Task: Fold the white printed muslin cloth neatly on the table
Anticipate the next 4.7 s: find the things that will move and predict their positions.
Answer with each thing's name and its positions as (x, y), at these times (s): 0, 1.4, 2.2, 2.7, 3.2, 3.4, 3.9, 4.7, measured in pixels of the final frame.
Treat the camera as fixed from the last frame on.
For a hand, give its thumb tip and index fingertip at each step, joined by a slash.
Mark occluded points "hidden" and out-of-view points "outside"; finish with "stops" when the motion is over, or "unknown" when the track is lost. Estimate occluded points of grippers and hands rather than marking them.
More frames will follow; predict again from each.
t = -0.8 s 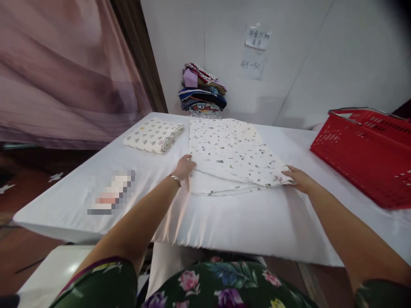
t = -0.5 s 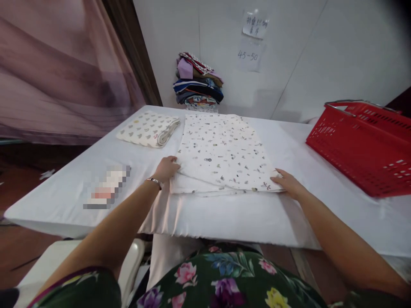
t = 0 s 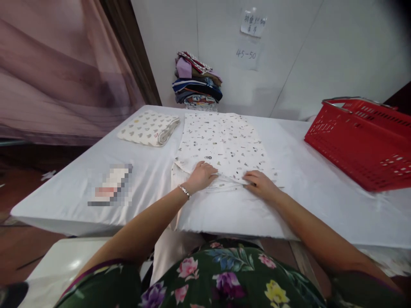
white printed muslin cloth: (220, 150) (220, 149) (222, 154) (220, 147) (220, 139) (222, 141) (223, 149) (220, 150)
left hand: (217, 176)/(218, 174) (235, 177)/(235, 177) (183, 157)/(176, 156) (181, 145)/(179, 146) (183, 144)/(176, 147) unknown
right hand: (246, 185)/(242, 181) (249, 179)/(241, 170) (263, 165)/(268, 158) (258, 154)/(258, 151) (260, 156)/(265, 150) (262, 158)/(265, 147) (267, 175)/(272, 165) (256, 188)/(251, 185)

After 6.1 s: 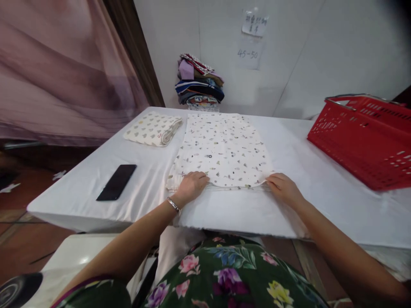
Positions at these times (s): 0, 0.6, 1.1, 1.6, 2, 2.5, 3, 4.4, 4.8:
left hand: (207, 182)/(209, 181) (211, 183)/(220, 178) (213, 177)/(218, 175) (215, 173)/(216, 171) (215, 173)/(215, 171) (216, 177)/(223, 176) (263, 179)/(265, 179) (263, 181)/(265, 182) (263, 185)/(264, 187)
right hand: (268, 183)/(265, 182) (268, 182)/(263, 182) (271, 183)/(265, 184) (265, 186)/(262, 184) (274, 183)/(270, 184) (274, 183)/(269, 183) (272, 181)/(268, 183) (279, 189)/(277, 191) (279, 192)/(277, 195)

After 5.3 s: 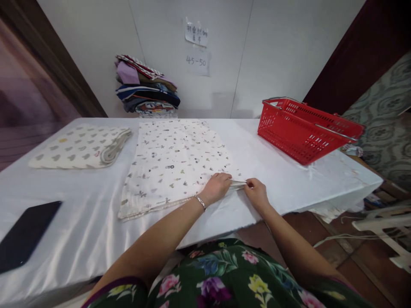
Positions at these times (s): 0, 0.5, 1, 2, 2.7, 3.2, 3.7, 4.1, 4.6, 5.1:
left hand: (229, 184)/(231, 185) (222, 181)/(228, 180) (221, 188)/(220, 189) (222, 190)/(223, 191) (225, 196)/(224, 198) (229, 190)/(229, 191) (235, 193)/(236, 195) (238, 189)/(239, 189) (240, 193)/(243, 193) (240, 194)/(243, 194)
right hand: (247, 185)/(246, 185) (246, 184)/(244, 184) (245, 184)/(241, 181) (241, 186)/(236, 180) (242, 185)/(236, 181) (241, 185)/(236, 183) (243, 186)/(238, 184) (249, 189)/(242, 181) (249, 191)/(246, 186) (247, 190)/(244, 191)

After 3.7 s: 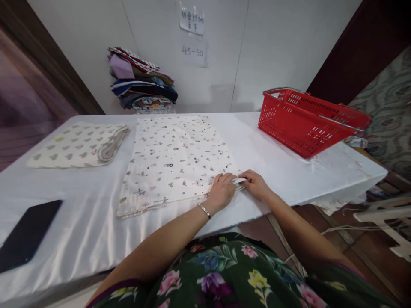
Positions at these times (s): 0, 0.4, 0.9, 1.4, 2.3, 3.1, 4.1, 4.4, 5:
left hand: (235, 189)/(235, 190) (238, 184)/(239, 184) (239, 188)/(243, 188) (239, 189)/(243, 189) (234, 184)/(234, 182) (222, 188)/(225, 186) (205, 187)/(203, 186) (197, 198)/(196, 190) (191, 189)/(193, 189)
right hand: (243, 181)/(238, 179) (249, 183)/(242, 176) (249, 186)/(246, 181) (247, 185)/(244, 186) (249, 187)/(249, 190) (248, 188)/(244, 187) (248, 188)/(241, 185) stops

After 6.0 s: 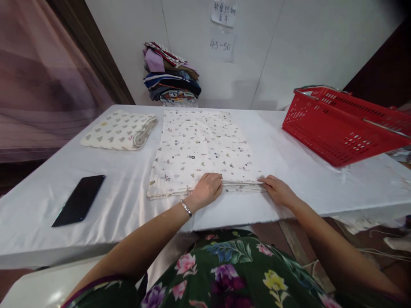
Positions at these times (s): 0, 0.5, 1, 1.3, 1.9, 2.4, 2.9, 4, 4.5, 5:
left hand: (222, 185)/(223, 186) (222, 184)/(220, 187) (221, 180)/(219, 183) (220, 179)/(219, 182) (220, 181)/(220, 184) (228, 182)/(227, 177) (236, 180)/(233, 183) (234, 184)/(233, 186) (228, 183)/(229, 184) (229, 182)/(228, 182)
right hand: (265, 184)/(257, 181) (263, 186)/(257, 180) (248, 185)/(244, 184) (246, 184)/(242, 182) (244, 187)/(243, 187) (246, 187)/(244, 188) (247, 189)/(244, 189) (244, 186)/(240, 183) (245, 182)/(242, 182) (244, 182)/(241, 182)

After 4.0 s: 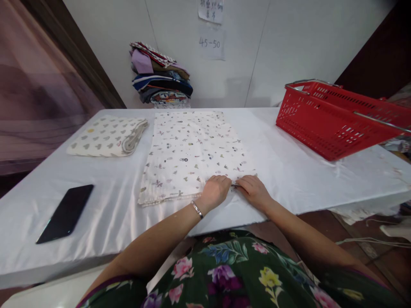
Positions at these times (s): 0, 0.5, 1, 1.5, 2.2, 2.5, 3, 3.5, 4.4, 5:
left hand: (228, 185)/(228, 187) (222, 185)/(223, 186) (224, 184)/(223, 183) (223, 182)/(223, 181) (224, 187)/(222, 188) (222, 185)/(224, 186) (223, 182)/(224, 184) (221, 188)/(222, 188) (195, 194)/(195, 195) (194, 186)/(199, 188)
right hand: (239, 187)/(235, 184) (239, 183)/(237, 183) (239, 183)/(236, 183) (235, 185)/(233, 182) (236, 179)/(232, 179) (234, 183)/(230, 181) (235, 184)/(229, 180) (234, 186)/(228, 181) (229, 184)/(225, 185) (230, 184)/(225, 178)

